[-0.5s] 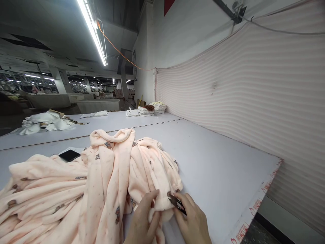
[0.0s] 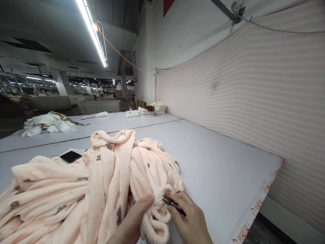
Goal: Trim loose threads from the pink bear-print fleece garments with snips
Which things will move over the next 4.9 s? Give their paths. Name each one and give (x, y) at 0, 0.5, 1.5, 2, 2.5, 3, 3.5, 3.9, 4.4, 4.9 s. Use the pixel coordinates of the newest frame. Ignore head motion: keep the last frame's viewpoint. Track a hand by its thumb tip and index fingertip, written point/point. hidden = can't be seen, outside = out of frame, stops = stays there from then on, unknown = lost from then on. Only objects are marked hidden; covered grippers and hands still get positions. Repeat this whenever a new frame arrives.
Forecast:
black thread snips: (173, 204) (169, 206) (178, 208) (175, 213) (164, 205) (169, 208) (172, 204) (180, 207) (165, 197) (158, 195)
pink bear-print fleece garment: (151, 190) (149, 190) (150, 183) (147, 184) (144, 184) (143, 184) (142, 186) (144, 184) (137, 191) (136, 190)
right hand: (173, 205)/(167, 195) (167, 204)/(162, 200) (171, 201)/(171, 202) (176, 212)/(172, 198) (168, 207)/(165, 196) (164, 211)/(164, 200) (165, 209)/(166, 196) (172, 202)/(172, 202) (160, 197)/(157, 191) (159, 198)/(154, 189)

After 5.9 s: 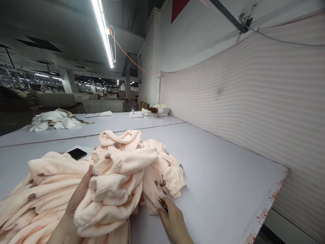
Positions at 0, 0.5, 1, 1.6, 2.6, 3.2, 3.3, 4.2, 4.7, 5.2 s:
black thread snips: (163, 204) (196, 180) (192, 191) (187, 208) (193, 193) (197, 198) (197, 203) (183, 217) (186, 203) (185, 203)
pink bear-print fleece garment: (114, 190) (137, 188) (137, 188) (137, 188) hidden hidden hidden hidden hidden hidden
pink bear-print fleece garment: (160, 183) (174, 190) (171, 199) (168, 200) (167, 181) (172, 188) (172, 189) (165, 197) (165, 200) (166, 200)
right hand: (163, 208)/(162, 198) (189, 179)/(186, 183) unknown

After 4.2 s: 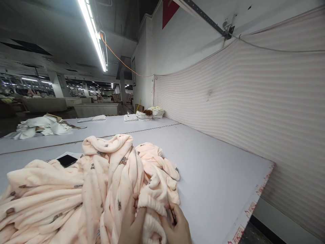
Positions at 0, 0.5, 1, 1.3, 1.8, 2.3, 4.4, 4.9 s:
black thread snips: (173, 216) (174, 202) (173, 202) (172, 199) (165, 207) (164, 209) (175, 190) (178, 203)
pink bear-print fleece garment: (154, 198) (154, 201) (155, 200) (155, 201) (151, 202) (152, 201) (157, 189) (156, 190)
left hand: (145, 200)/(145, 198) (148, 204)/(144, 199) (152, 208)/(154, 209) (151, 204)/(152, 195) (147, 195)/(152, 200) (150, 194)/(153, 200) (161, 209)/(161, 197) (164, 208)/(160, 196)
right hand: (165, 211)/(167, 208) (167, 198)/(166, 206) (169, 200)/(170, 186) (164, 197)/(167, 208) (162, 208)/(161, 206) (160, 210)/(158, 201) (174, 190)/(172, 191) (170, 201)/(170, 198)

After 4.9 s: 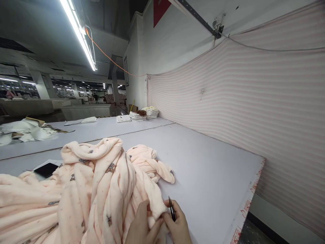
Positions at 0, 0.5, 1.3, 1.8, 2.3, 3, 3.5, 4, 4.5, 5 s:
black thread snips: (172, 210) (166, 215) (166, 214) (166, 216) (160, 227) (158, 234) (184, 192) (191, 213) outside outside
pink bear-print fleece garment: (148, 198) (147, 202) (145, 207) (145, 211) (140, 219) (137, 224) (124, 223) (112, 221) (112, 221) hidden
pink bear-print fleece garment: (158, 167) (158, 167) (158, 167) (158, 167) (158, 167) (158, 167) (163, 185) (166, 212) (160, 215) (157, 215)
left hand: (157, 218)/(152, 204) (143, 216)/(143, 208) (141, 218)/(144, 208) (142, 221)/(146, 221) (136, 239)/(148, 225) outside/(147, 237) unknown
right hand: (164, 209)/(164, 205) (164, 218)/(159, 213) (164, 216)/(161, 209) (165, 217)/(166, 218) (157, 229)/(153, 218) (154, 237)/(149, 230) (179, 191)/(185, 196) (186, 211)/(178, 212) (179, 241)/(175, 236) outside/(172, 237)

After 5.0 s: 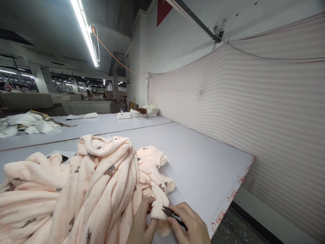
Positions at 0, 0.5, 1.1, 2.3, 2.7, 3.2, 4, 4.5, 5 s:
black thread snips: (174, 216) (176, 212) (169, 211) (168, 205) (166, 207) (172, 207) (195, 175) (186, 179) (170, 212)
pink bear-print fleece garment: (156, 193) (156, 193) (156, 192) (154, 194) (154, 194) (155, 194) (153, 180) (158, 187) (154, 195)
left hand: (157, 214)/(158, 205) (155, 213)/(154, 200) (154, 203)/(162, 198) (153, 208)/(164, 199) (156, 209)/(164, 200) (159, 213)/(166, 211) (107, 177)/(112, 170) (159, 200)/(162, 197) (148, 210)/(147, 209)
right hand: (172, 217)/(168, 208) (167, 217)/(169, 206) (167, 213)/(164, 203) (166, 203)/(162, 201) (166, 209)/(163, 203) (164, 209)/(164, 194) (186, 173)/(187, 178) (179, 180)/(180, 184) (167, 213)/(164, 204)

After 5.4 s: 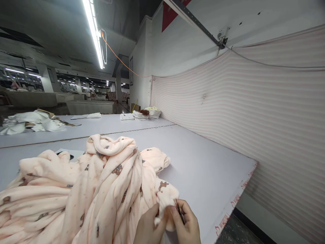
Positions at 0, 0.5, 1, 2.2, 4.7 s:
black thread snips: (180, 212) (179, 209) (172, 199) (173, 204) (159, 165)
pink bear-print fleece garment: (161, 199) (160, 201) (158, 206) (155, 210) (145, 169)
left hand: (165, 212)/(164, 220) (159, 214)/(159, 203) (156, 210)/(159, 197) (161, 227)/(161, 217) unknown
right hand: (175, 205)/(172, 207) (175, 206)/(174, 215) (170, 196)/(172, 201) (166, 201)/(166, 207) (156, 160)/(149, 166)

